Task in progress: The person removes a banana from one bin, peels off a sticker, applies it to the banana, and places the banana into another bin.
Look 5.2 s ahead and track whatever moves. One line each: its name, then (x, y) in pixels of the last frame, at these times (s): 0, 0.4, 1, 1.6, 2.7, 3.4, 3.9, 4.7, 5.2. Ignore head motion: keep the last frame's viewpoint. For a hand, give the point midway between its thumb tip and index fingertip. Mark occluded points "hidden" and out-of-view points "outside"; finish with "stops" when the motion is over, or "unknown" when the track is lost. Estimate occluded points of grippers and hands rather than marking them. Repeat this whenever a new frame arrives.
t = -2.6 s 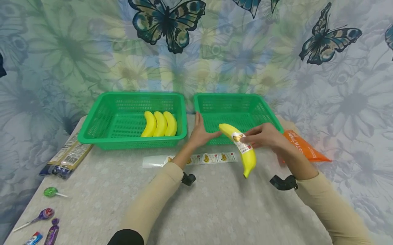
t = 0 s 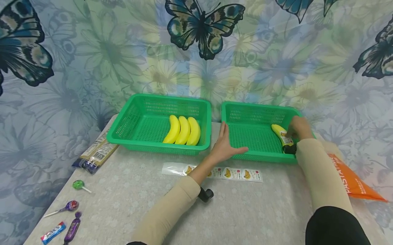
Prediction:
left hand: (232, 134) (232, 134) (232, 134) (231, 136) (140, 124) (120, 124) unknown

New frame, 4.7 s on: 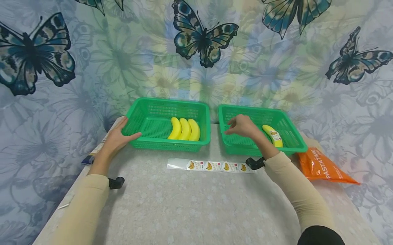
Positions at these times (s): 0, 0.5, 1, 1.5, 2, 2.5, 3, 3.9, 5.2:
yellow banana: (176, 129) (176, 129) (176, 129) (176, 129) (176, 129) (176, 129) (175, 130) (173, 130) (185, 120)
right hand: (220, 129) (198, 122) (186, 119) (179, 116) (174, 116) (172, 120) (170, 126) (168, 128) (181, 115)

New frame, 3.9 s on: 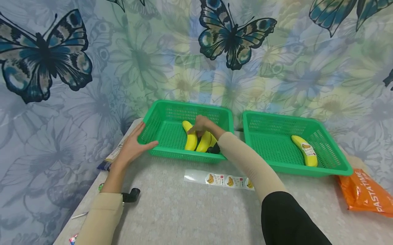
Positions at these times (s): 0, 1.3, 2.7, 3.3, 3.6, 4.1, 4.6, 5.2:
yellow banana: (192, 136) (207, 128) (247, 174) (250, 211) (252, 218) stops
right hand: (187, 133) (202, 122) (234, 160) (239, 194) (241, 201) (243, 205) stops

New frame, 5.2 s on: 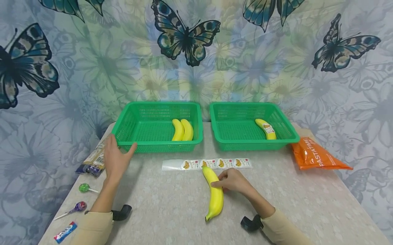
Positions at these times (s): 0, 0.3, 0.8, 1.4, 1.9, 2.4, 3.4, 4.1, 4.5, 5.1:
left hand: (120, 138) (146, 152) (174, 167) (178, 173) stops
right hand: (209, 183) (209, 184) (209, 183) (209, 183) (209, 184) (210, 184) (184, 167) (181, 165) (179, 166) (182, 164)

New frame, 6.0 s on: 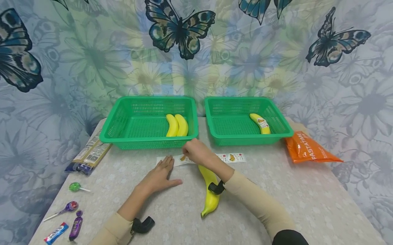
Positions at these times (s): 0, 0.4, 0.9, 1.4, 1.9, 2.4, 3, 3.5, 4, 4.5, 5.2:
white banana sticker: (185, 159) (189, 154) (193, 154) (200, 156) (207, 165) (210, 170) (212, 181) stops
left hand: (172, 170) (172, 171) (172, 169) (190, 173) (202, 181) stops
right hand: (181, 155) (184, 147) (189, 147) (196, 149) (204, 156) (207, 162) (209, 173) stops

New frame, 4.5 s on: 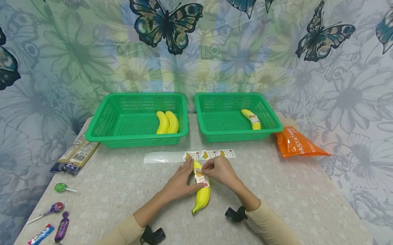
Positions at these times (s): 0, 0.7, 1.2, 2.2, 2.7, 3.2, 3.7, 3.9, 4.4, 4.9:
right hand: (197, 172) (199, 172) (202, 179) (200, 174) (200, 175) (199, 173) (199, 174) stops

